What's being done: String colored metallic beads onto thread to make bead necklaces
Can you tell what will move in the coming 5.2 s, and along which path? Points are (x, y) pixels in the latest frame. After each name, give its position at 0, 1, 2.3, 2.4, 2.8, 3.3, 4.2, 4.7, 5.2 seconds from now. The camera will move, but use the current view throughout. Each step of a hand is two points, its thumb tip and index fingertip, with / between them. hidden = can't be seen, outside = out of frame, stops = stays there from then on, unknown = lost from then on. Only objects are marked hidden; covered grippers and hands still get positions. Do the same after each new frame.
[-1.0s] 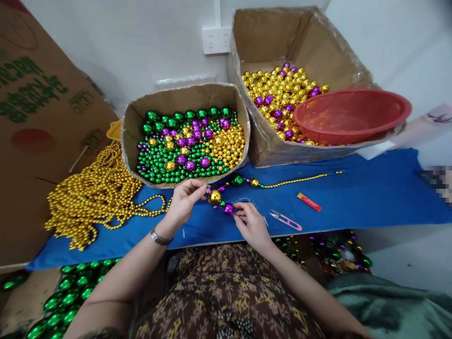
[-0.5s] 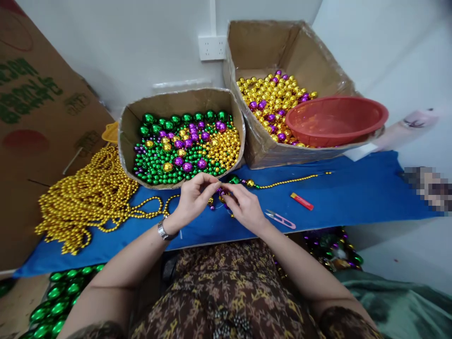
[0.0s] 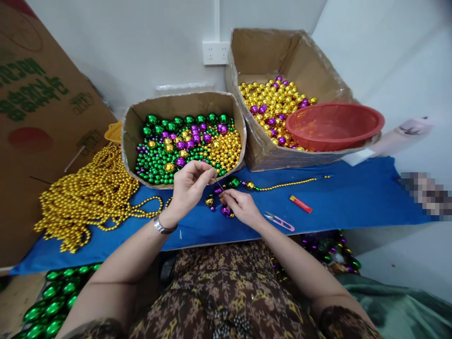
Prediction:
multicolored bead necklace strand: (223, 195) (241, 201) (227, 197) (226, 195) (211, 197) (205, 194) stops
long beading needle: (219, 186) outside (429, 45) outside hidden hidden (265, 175) (260, 170) (255, 166)
left hand: (213, 169)/(210, 170) (247, 226)/(250, 214) (250, 215)/(253, 200) (251, 211)/(252, 201) (220, 212)/(219, 210) (211, 206)/(212, 202) (202, 141)/(202, 141) (188, 132)/(189, 132) (192, 120)/(190, 114)
right hand: (225, 194)/(219, 194) (435, 66)/(413, 86) (355, 133)/(337, 140) (374, 128)/(357, 136) (449, 137)/(430, 137) unknown

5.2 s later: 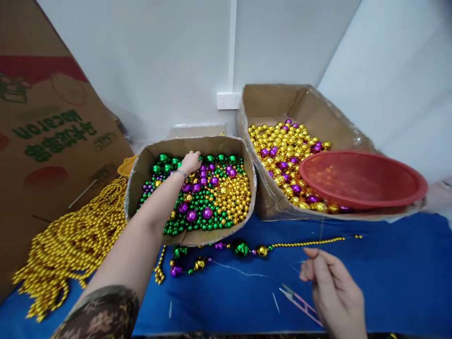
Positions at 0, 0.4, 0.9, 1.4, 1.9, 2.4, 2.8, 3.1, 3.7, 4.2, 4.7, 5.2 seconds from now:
long beading needle: (267, 231) (263, 225) (237, 233) (240, 245) (240, 252) (238, 256) (238, 265) (236, 242) (241, 241) (235, 248) (237, 260) (237, 250)
large green bead: hidden (201, 153) (205, 209) (199, 242) (206, 258) (212, 266) (216, 289) (244, 275) (253, 274) (246, 277) (239, 311) (239, 311)
small gold bead: hidden hidden hidden hidden hidden hidden hidden hidden (222, 223) (220, 235) hidden hidden
left hand: (201, 161)/(200, 155) (206, 154)/(201, 150) (200, 200)/(210, 188) (192, 221)/(210, 214) (205, 231)/(218, 223) (218, 251)/(222, 226) (225, 273)/(229, 241) (215, 222)/(218, 218) (220, 223)/(223, 218) (223, 239)/(222, 231) (228, 259)/(229, 259) (215, 218)/(216, 212)
right hand: (315, 259)/(305, 252) (274, 249)/(264, 243) (254, 256)/(244, 248) (258, 263)/(249, 253) (261, 264)/(252, 255) (251, 270)/(243, 262) (249, 276)/(241, 269) (262, 273)/(256, 269) (265, 273)/(258, 270) (260, 277)/(253, 269) (247, 274)/(242, 260) (244, 268)/(238, 265)

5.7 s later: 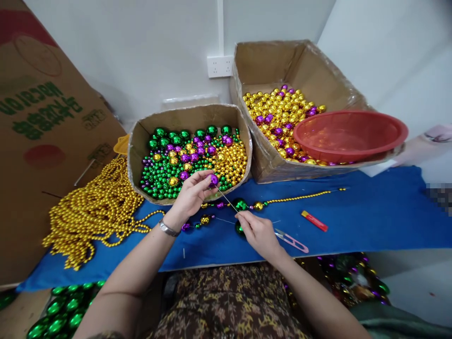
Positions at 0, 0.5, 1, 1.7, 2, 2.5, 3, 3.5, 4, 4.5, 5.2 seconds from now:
long beading needle: (229, 202) (228, 205) (228, 206) (228, 207) (227, 207) (228, 209) (228, 214) (234, 201) (232, 200) (227, 199) (238, 198)
medium purple bead: (213, 180) (211, 186) (211, 188) (210, 190) (210, 190) (214, 195) (214, 199) (239, 207) (238, 207) (235, 208) (242, 203)
small green bead: hidden hidden hidden hidden hidden hidden hidden hidden hidden (215, 185) (235, 193)
left hand: (212, 179)/(213, 173) (211, 184)/(213, 178) (211, 187)/(212, 180) (212, 190)/(208, 178) (210, 189)/(209, 183) (218, 197)/(206, 180) (219, 200)/(208, 185) (210, 186)/(214, 183) (214, 178)/(217, 173) (214, 184)/(214, 181) (227, 164)/(228, 155)
right hand: (240, 217)/(235, 217) (241, 219)/(236, 219) (241, 220)/(237, 224) (242, 222)/(236, 222) (242, 222)/(237, 222) (239, 221)/(233, 222) (237, 224)/(230, 225) (247, 216)/(242, 219) (245, 217)/(240, 220) (243, 218)/(239, 220) (250, 212)/(244, 213)

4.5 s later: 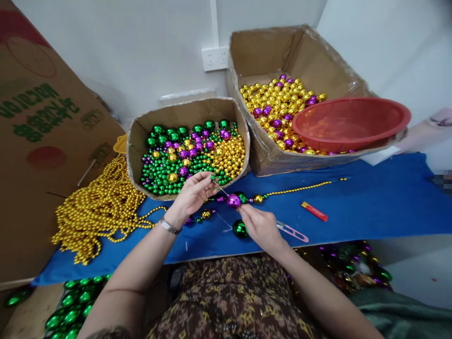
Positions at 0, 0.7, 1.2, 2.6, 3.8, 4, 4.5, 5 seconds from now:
long beading needle: (225, 192) (237, 191) (228, 192) (229, 198) (229, 198) (229, 199) (230, 203) (229, 205)
medium purple bead: (234, 201) (241, 196) (235, 200) (236, 204) (238, 207) (237, 209) (238, 210) (236, 213)
small green bead: (213, 178) (233, 186) (227, 191) (225, 195) (231, 199) (230, 200) (231, 202) (229, 205)
medium gold bead: hidden hidden (213, 173) (216, 187) (224, 192) (223, 193) (225, 195) (223, 198)
left hand: (212, 177)/(212, 174) (225, 158)/(225, 148) (210, 169)/(211, 168) (218, 187)/(217, 182) (153, 172)/(153, 169) (156, 166)/(158, 164) (159, 170)/(163, 166) (177, 176)/(181, 171)
right hand: (242, 209)/(238, 212) (249, 204)/(244, 205) (243, 208)/(239, 211) (244, 211)/(241, 205) (243, 211)/(244, 204) (242, 211)/(243, 204) (238, 217)/(242, 205) (236, 220)/(241, 208)

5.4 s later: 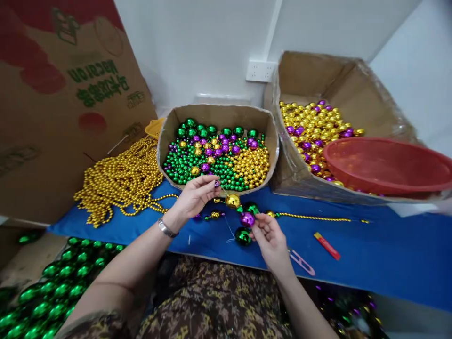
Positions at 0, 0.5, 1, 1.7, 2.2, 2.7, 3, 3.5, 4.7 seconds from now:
multicolored bead necklace strand: (219, 207) (219, 207) (234, 212) (240, 215) (242, 215) (233, 211) (233, 210) (237, 210) (226, 206)
long beading needle: (239, 209) (242, 209) (260, 215) (268, 218) (272, 212) (298, 204) (306, 202) (301, 197) (449, 213)
large green bead: (244, 236) (244, 236) (244, 236) (244, 236) (244, 236) (243, 226) (242, 219) (212, 215) (212, 215)
medium purple bead: (247, 219) (255, 220) (272, 225) hidden hidden hidden hidden hidden hidden
small green bead: (240, 209) (248, 212) (269, 218) hidden hidden hidden hidden hidden hidden
medium gold bead: (233, 201) (235, 201) (254, 208) (261, 226) (267, 240) (269, 240) (270, 240) hidden hidden
small purple bead: (217, 184) (231, 192) (264, 207) hidden hidden (285, 250) (276, 239) hidden (247, 220)
left hand: (216, 182)/(217, 178) (225, 193)/(227, 187) (255, 201)/(252, 196) (279, 212)/(274, 214) (279, 201)/(277, 198) (281, 253)/(279, 242) (269, 244)/(263, 236) (277, 253)/(283, 222) (240, 227)/(244, 214)
right hand: (253, 225)/(255, 217) (259, 224)/(258, 215) (267, 228)/(269, 218) (265, 229)/(263, 221) (273, 226)/(266, 224) (297, 228)/(288, 225) (305, 225)/(295, 224) (303, 222)/(293, 223) (413, 234)/(388, 232)

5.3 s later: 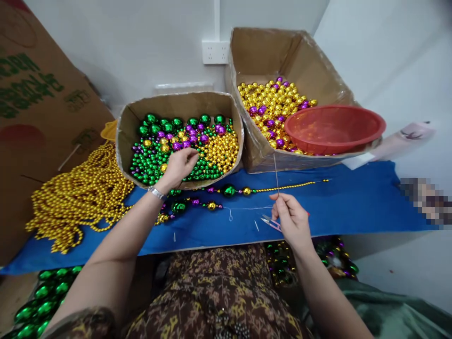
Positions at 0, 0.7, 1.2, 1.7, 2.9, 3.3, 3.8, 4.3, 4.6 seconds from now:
long beading needle: (276, 173) hidden hidden (255, 172) (236, 188) (237, 196) (236, 200) (234, 183) (233, 184)
large green bead: hidden hidden hidden (174, 119) (216, 177) (221, 184) (225, 191) (242, 192) (241, 192)
left hand: (198, 156)/(199, 154) (174, 149)/(175, 149) (170, 130)/(166, 126) (181, 124)/(173, 113) (218, 186)/(222, 165) (223, 191)/(220, 166) (227, 198)/(218, 170) (212, 166)/(214, 162) (211, 164)/(215, 163)
right hand: (279, 199)/(271, 197) (379, 194)/(362, 194) (351, 190)/(340, 191) (261, 193)/(255, 189) (252, 202)/(246, 197) (247, 203)/(240, 199) (243, 206)/(236, 203) (251, 204)/(247, 206) (251, 204)/(246, 205)

